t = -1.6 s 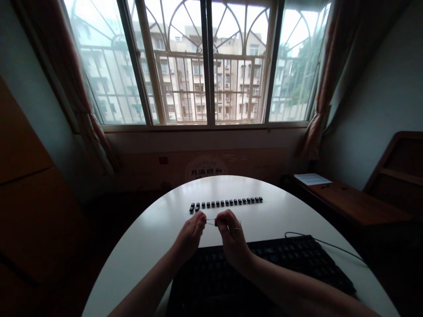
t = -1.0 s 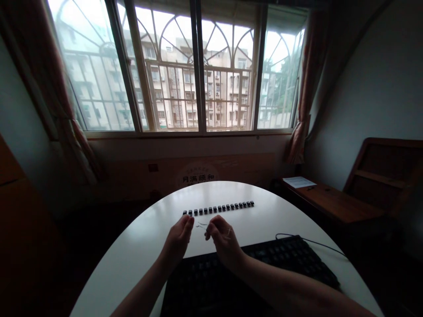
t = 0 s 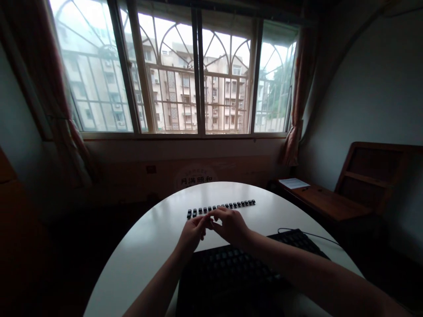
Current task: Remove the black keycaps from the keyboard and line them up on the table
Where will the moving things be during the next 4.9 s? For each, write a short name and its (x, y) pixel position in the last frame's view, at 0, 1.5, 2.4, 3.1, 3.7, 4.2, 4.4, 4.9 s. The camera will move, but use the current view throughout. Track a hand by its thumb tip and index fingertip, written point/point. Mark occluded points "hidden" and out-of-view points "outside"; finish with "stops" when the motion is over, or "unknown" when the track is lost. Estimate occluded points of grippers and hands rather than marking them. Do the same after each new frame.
wire keycap puller: hidden hidden (218, 233) (217, 237) (217, 242) (228, 224) (223, 227) (218, 231)
black keycap: hidden hidden hidden hidden (211, 258) (217, 228) (213, 229) (207, 230)
left hand: (210, 215)/(212, 223) (171, 210)/(179, 217) (210, 231)/(207, 241) (212, 233)/(209, 244) (210, 232)/(208, 243) (212, 222)/(211, 244) (210, 225)/(211, 242) (208, 229)/(206, 239)
right hand: (210, 223)/(208, 218) (203, 218)/(201, 215) (219, 232)/(214, 234) (212, 243)/(214, 249) (214, 243)/(214, 246) (224, 224)/(222, 225) (222, 229)/(218, 228) (219, 230)/(214, 235)

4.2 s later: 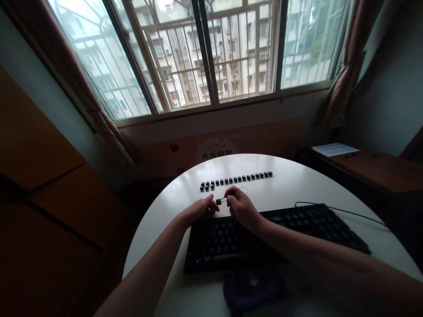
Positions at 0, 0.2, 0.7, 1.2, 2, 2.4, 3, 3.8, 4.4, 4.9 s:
wire keycap puller: (231, 197) (226, 200) (219, 205) (224, 201) hidden hidden hidden (228, 205) (225, 207) (221, 221)
black keycap: (219, 202) (215, 202) (209, 203) (204, 201) (213, 205) (227, 191) (217, 188) stops
left hand: (215, 195)/(217, 213) (213, 198)/(217, 212) (211, 202)/(210, 210) (203, 198)/(206, 205) (212, 203)/(218, 210) (200, 199)/(205, 206) (206, 205)/(204, 217) (209, 206)/(206, 216) (216, 214)/(212, 222) (216, 214)/(212, 222)
right hand: (227, 198)/(225, 198) (224, 202)/(221, 201) (219, 204)/(215, 208) (227, 196)/(221, 203) (215, 208)/(214, 205) (228, 192)/(227, 191) (217, 190)/(217, 185) (223, 188)/(221, 207) (218, 211)/(222, 215) (218, 228)/(218, 227)

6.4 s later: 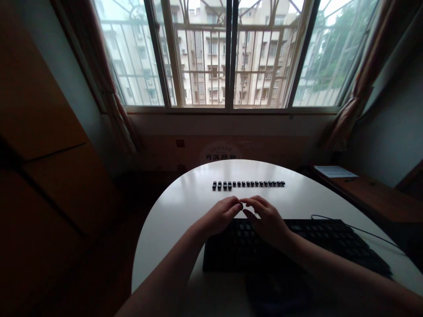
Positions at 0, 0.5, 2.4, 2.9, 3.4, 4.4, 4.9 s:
black keycap: (241, 206) (243, 193) (235, 187) stops
left hand: (241, 206)/(241, 212) (228, 199)/(227, 206) (220, 198)/(215, 208) (222, 198)/(216, 207) (232, 204)/(224, 213) (238, 220)/(233, 219) (237, 220)/(233, 219)
right hand: (247, 210)/(240, 203) (245, 196)/(242, 194) unknown

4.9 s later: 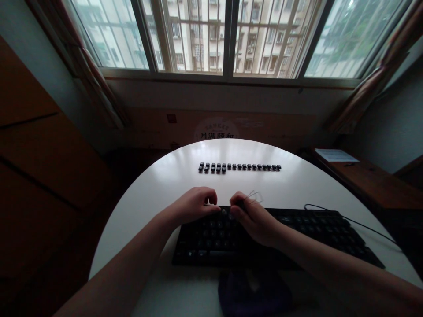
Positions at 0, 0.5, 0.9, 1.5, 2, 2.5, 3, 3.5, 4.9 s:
black keycap: (225, 213) (225, 195) (225, 195) (228, 198) (234, 175) (230, 172) stops
left hand: (218, 210)/(214, 207) (222, 195)/(225, 204) (224, 197)/(221, 204) (229, 202)/(232, 205) (219, 191)/(216, 203) (220, 194)/(215, 209) (220, 195)/(215, 208) (220, 195)/(214, 208) (226, 205)/(228, 205)
right hand: (232, 206)/(233, 208) (242, 207)/(238, 208) (242, 207)/(235, 212) (233, 208)/(227, 197) (236, 179)/(234, 176) (232, 175)/(231, 169) (230, 173)/(230, 170) (237, 160)/(236, 163) (237, 200)/(238, 209)

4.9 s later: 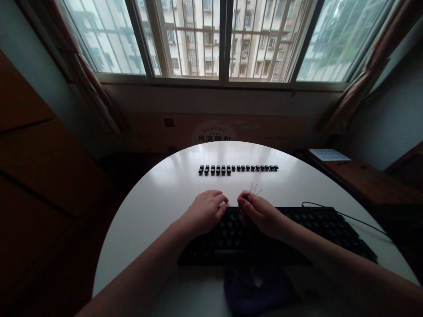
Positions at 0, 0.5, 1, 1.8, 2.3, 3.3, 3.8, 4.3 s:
wire keycap puller: (246, 200) (249, 208) (255, 213) (249, 207) hidden hidden hidden (268, 179)
black keycap: hidden (234, 217) (233, 198) (232, 201) (237, 205) (233, 173) stops
left hand: (227, 206)/(230, 205) (227, 207)/(229, 206) (234, 202)/(236, 204) (231, 204)/(232, 209) (235, 210)/(238, 214) (217, 188)/(216, 206) (214, 185)/(214, 199) (217, 190)/(213, 198)
right hand: (239, 200)/(240, 209) (241, 205)/(243, 214) (251, 212)/(249, 218) (252, 212)/(235, 202) (243, 211)/(234, 204) (235, 174)/(235, 173) (235, 174)/(233, 172) (262, 160)/(250, 173)

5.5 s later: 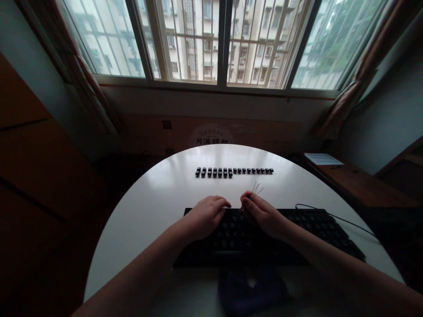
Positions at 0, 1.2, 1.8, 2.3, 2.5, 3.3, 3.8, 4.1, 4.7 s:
wire keycap puller: (249, 199) (252, 219) (258, 210) (259, 201) (259, 198) hidden hidden hidden hidden
black keycap: hidden (234, 203) (234, 206) (237, 210) (246, 195) (237, 177) stops
left hand: (224, 211)/(232, 210) (234, 208)/(233, 206) (234, 208)/(234, 210) (239, 213)/(239, 214) (229, 205)/(229, 193) (225, 215)/(227, 205) stops
right hand: (242, 200)/(242, 208) (252, 225)/(246, 225) (255, 208)/(248, 206) (245, 219)/(238, 213) (249, 195)/(244, 193) (238, 178)/(235, 175) (238, 176)/(234, 172) stops

